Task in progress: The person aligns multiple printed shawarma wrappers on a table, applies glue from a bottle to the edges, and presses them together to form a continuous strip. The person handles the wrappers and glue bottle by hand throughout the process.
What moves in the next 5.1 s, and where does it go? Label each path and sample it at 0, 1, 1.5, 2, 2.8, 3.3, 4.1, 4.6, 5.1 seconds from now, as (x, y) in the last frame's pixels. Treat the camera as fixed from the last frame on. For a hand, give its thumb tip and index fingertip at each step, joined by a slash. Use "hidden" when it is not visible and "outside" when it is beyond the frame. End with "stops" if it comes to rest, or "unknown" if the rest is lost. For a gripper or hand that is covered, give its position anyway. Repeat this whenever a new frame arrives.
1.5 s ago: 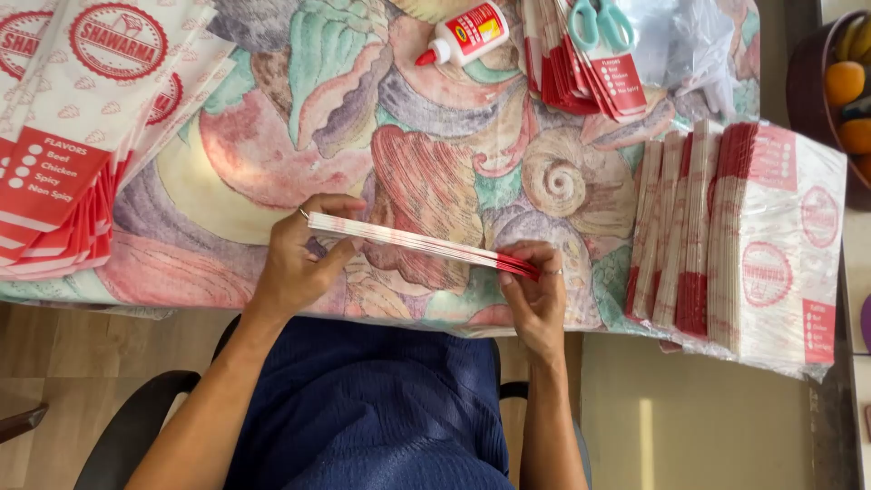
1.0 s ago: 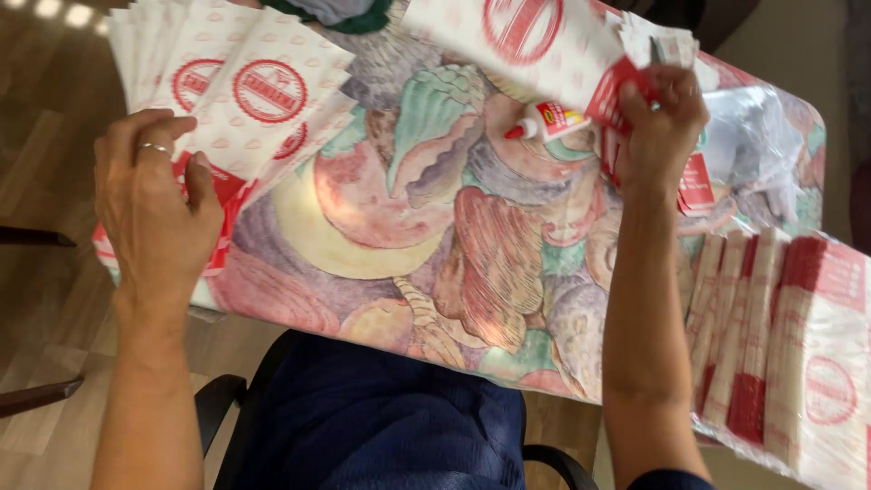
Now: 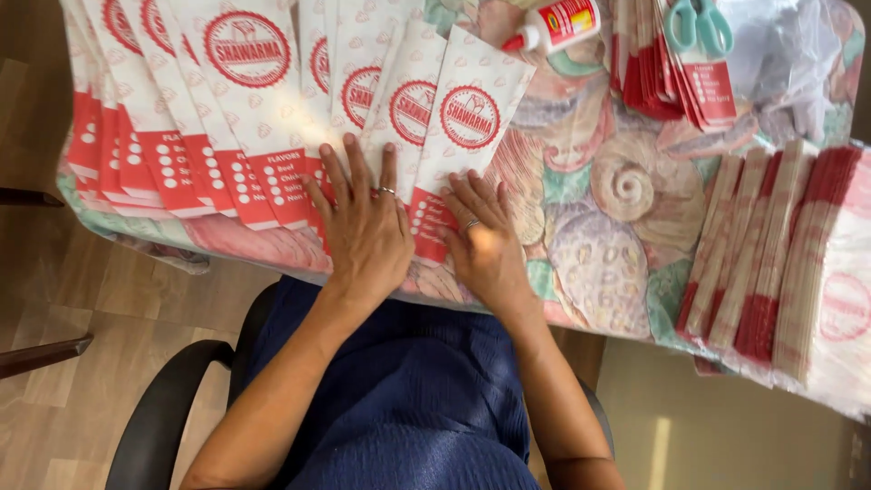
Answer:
loose pile of shawarma wrappers: (225, 102) (381, 153) stops
red and white shawarma wrapper: (460, 143) (497, 185) (498, 182) (525, 189) (672, 231) stops
red and white shawarma wrapper: (403, 136) (404, 146) (404, 146) (404, 146) (528, 185) (528, 191) (527, 190) (623, 219) (625, 219)
left hand: (395, 203)/(387, 146) (476, 298)/(479, 293) (469, 282)/(479, 283) (443, 254)/(462, 259) (513, 293)/(515, 283) (508, 301)/(507, 297) (501, 299)/(520, 275) (590, 319)/(614, 299) (420, 228)/(448, 195)
right hand: (436, 228)/(440, 191) (488, 303)/(493, 300) (499, 288)/(503, 289) (524, 295)/(524, 281) (548, 310)/(554, 302) (519, 305)/(522, 303) (614, 308)/(620, 298) (662, 330)/(667, 321) (654, 339)/(664, 333)

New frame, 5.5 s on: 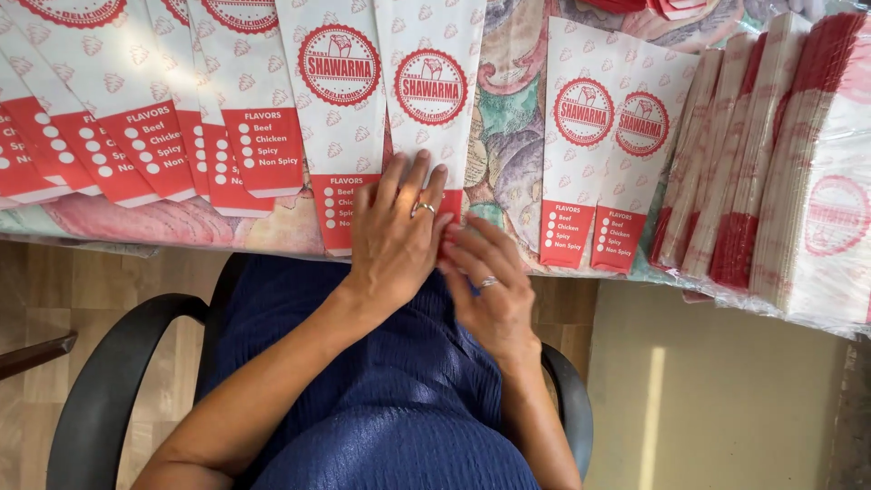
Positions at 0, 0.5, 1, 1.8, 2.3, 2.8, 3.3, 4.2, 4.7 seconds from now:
red and white shawarma wrapper: (429, 120) (445, 117) (451, 119) (520, 128) (531, 130) stops
red and white shawarma wrapper: (342, 102) (342, 102) (342, 102) (342, 102) (345, 104) (440, 115) (435, 114) (428, 126) (476, 123)
left hand: (446, 210)/(444, 168) (430, 255)/(431, 243) (429, 239)/(430, 233) (485, 254)/(507, 227) (354, 227)/(387, 185) (422, 243)/(419, 224) (414, 243)/(411, 243) (445, 251)/(441, 215) (456, 243)/(471, 201)
right hand: (436, 256)/(440, 245) (438, 258)/(446, 244) (442, 244)/(452, 246) (565, 255)/(579, 239) (551, 259)/(565, 241) (422, 267)/(429, 252) (429, 251)/(436, 251) (521, 249)/(520, 236) (510, 251)/(522, 236)

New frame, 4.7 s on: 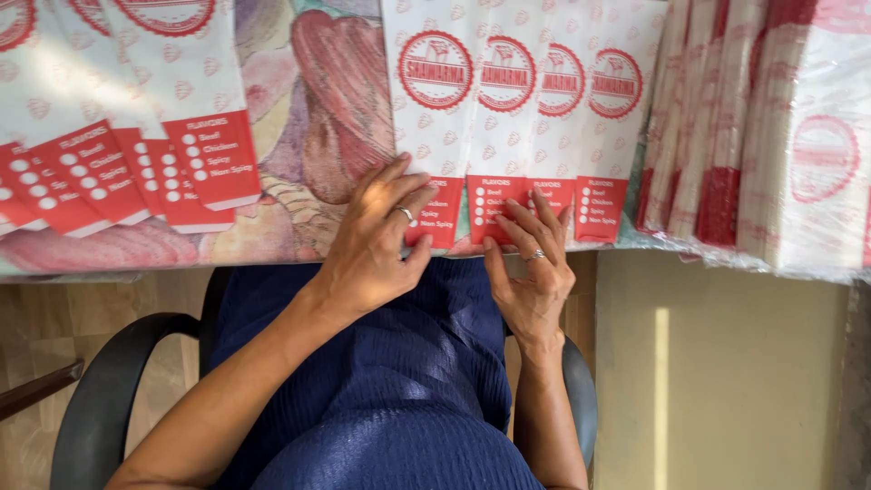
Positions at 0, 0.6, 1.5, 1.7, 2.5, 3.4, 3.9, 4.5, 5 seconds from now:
red and white shawarma wrapper: (184, 52) (184, 52) (357, 94) (365, 100) (361, 102) (371, 99) stops
red and white shawarma wrapper: hidden hidden (177, 73) (177, 73) (177, 73) (285, 100) stops
red and white shawarma wrapper: hidden hidden hidden hidden hidden (136, 72) (136, 72) (136, 72) (171, 80)
left hand: (429, 232)/(437, 188) (312, 186)/(333, 150) (369, 255)/(362, 237) (365, 253)/(361, 241) (333, 230)/(351, 228) (303, 232)/(311, 201) (293, 251)/(290, 249) (287, 239)/(289, 232) (222, 226)/(226, 185)
right hand: (485, 235)/(495, 218) (487, 238)/(503, 214) (381, 254)/(388, 239) (375, 253)/(382, 240) (386, 236)/(381, 232) (390, 243)/(366, 232) (315, 252)/(320, 249) (321, 241)/(318, 237) (327, 246)/(316, 236)

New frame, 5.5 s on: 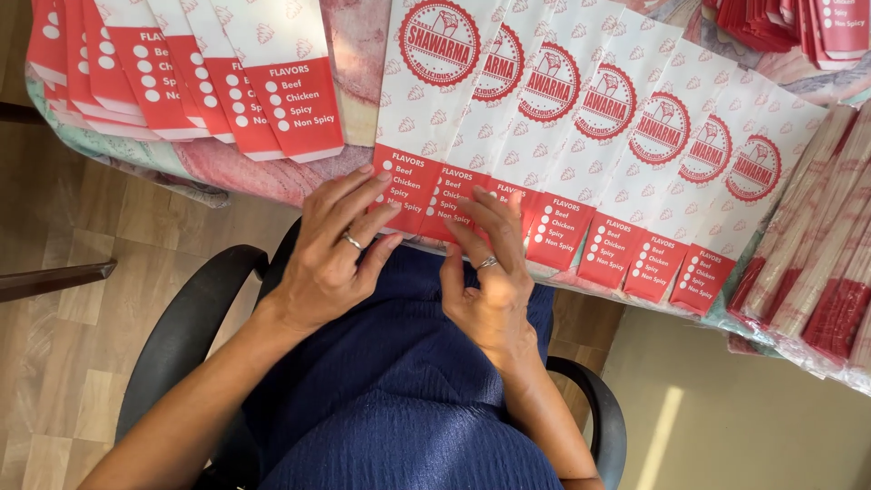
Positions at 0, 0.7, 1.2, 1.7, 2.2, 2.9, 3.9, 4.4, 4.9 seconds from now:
loose pile of shawarma wrappers: (184, 48) (184, 48) (184, 48) (184, 48) (184, 48) (112, 13) (104, 43) stops
left hand: (402, 233)/(400, 205) (373, 219)/(375, 208) (365, 216)/(368, 214) (372, 202)/(369, 201) (337, 169)/(344, 161) (166, 64)/(168, 28) (376, 220)/(352, 167) (339, 194)/(355, 171) (292, 203)/(298, 196)
right hand: (452, 240)/(445, 226) (392, 226)/(397, 225) (392, 229)/(396, 228) (391, 215)/(401, 219) (399, 223)/(395, 214) (408, 225)/(393, 211) (399, 226)/(391, 207) (399, 226)/(393, 211) (324, 217)/(332, 207)

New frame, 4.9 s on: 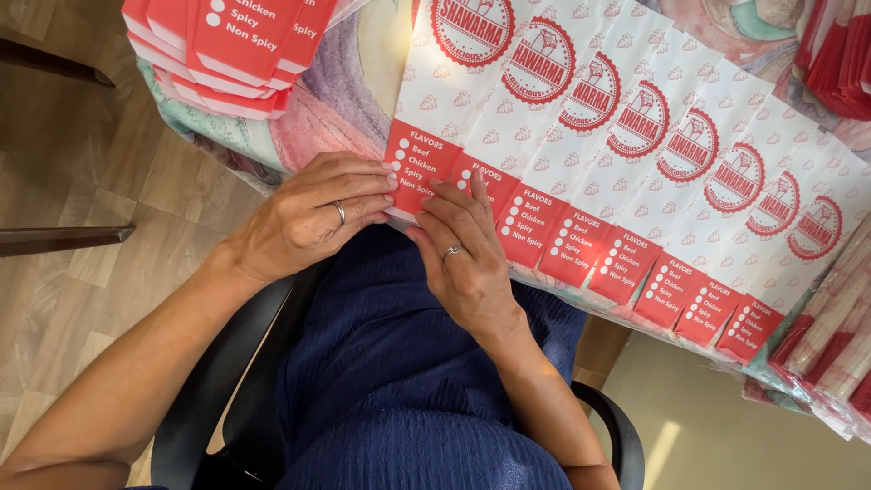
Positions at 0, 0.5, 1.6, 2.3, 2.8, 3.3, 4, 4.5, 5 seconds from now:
loose pile of shawarma wrappers: (231, 30) (231, 30) outside (236, 12) (236, 12) (236, 12) (236, 12) (236, 12) hidden
red and white shawarma wrapper: hidden hidden hidden (401, 33) (400, 36) (396, 38) (414, 27) (423, 15) hidden
left hand: (389, 209)/(396, 204) (396, 193)/(398, 193) outside (368, 149)/(377, 122) (327, 184)/(337, 158) (329, 166)/(326, 164) (311, 142)/(344, 136) (327, 170)/(332, 149) (614, 251)/(630, 243)
right hand: (409, 225)/(418, 216) (414, 205)/(424, 206) (422, 215)/(410, 197) (421, 217)/(409, 198) (340, 196)/(356, 183) (350, 183)/(356, 188) (376, 179)/(362, 165) outside outside

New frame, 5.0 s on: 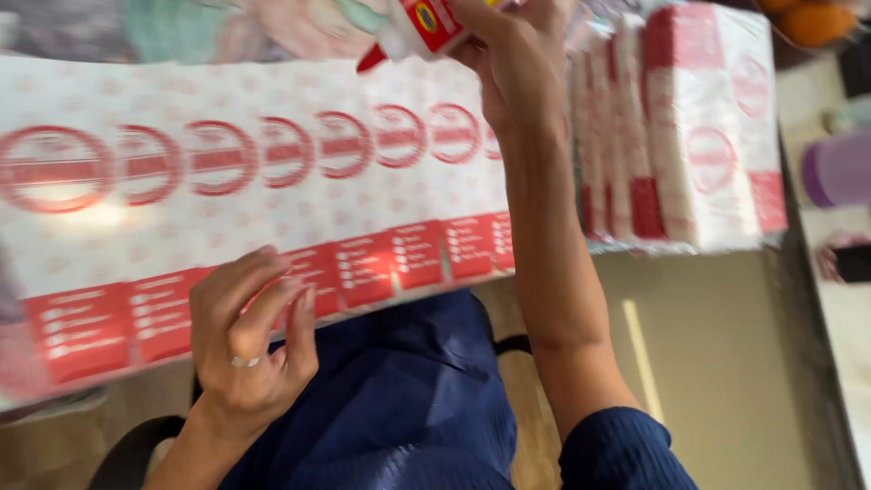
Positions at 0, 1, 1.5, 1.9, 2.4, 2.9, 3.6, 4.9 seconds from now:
white glue bottle with red nozzle: (429, 23) (640, 271) (638, 271) (628, 271) (637, 274) (619, 275) (600, 275) (582, 281)
left hand: (306, 291)/(293, 287) (549, 262)/(554, 244) (544, 264)/(554, 244) (550, 268)/(556, 242) (551, 247)/(554, 242) (536, 243)/(549, 240) (504, 268)/(505, 249) (505, 253)/(509, 247)
right hand: outside (621, 276)/(666, 270) (621, 275)/(666, 272) (613, 277)/(659, 274) (622, 277)/(665, 278) (604, 278)/(650, 277) (587, 281)/(634, 274) (571, 283)/(615, 279)

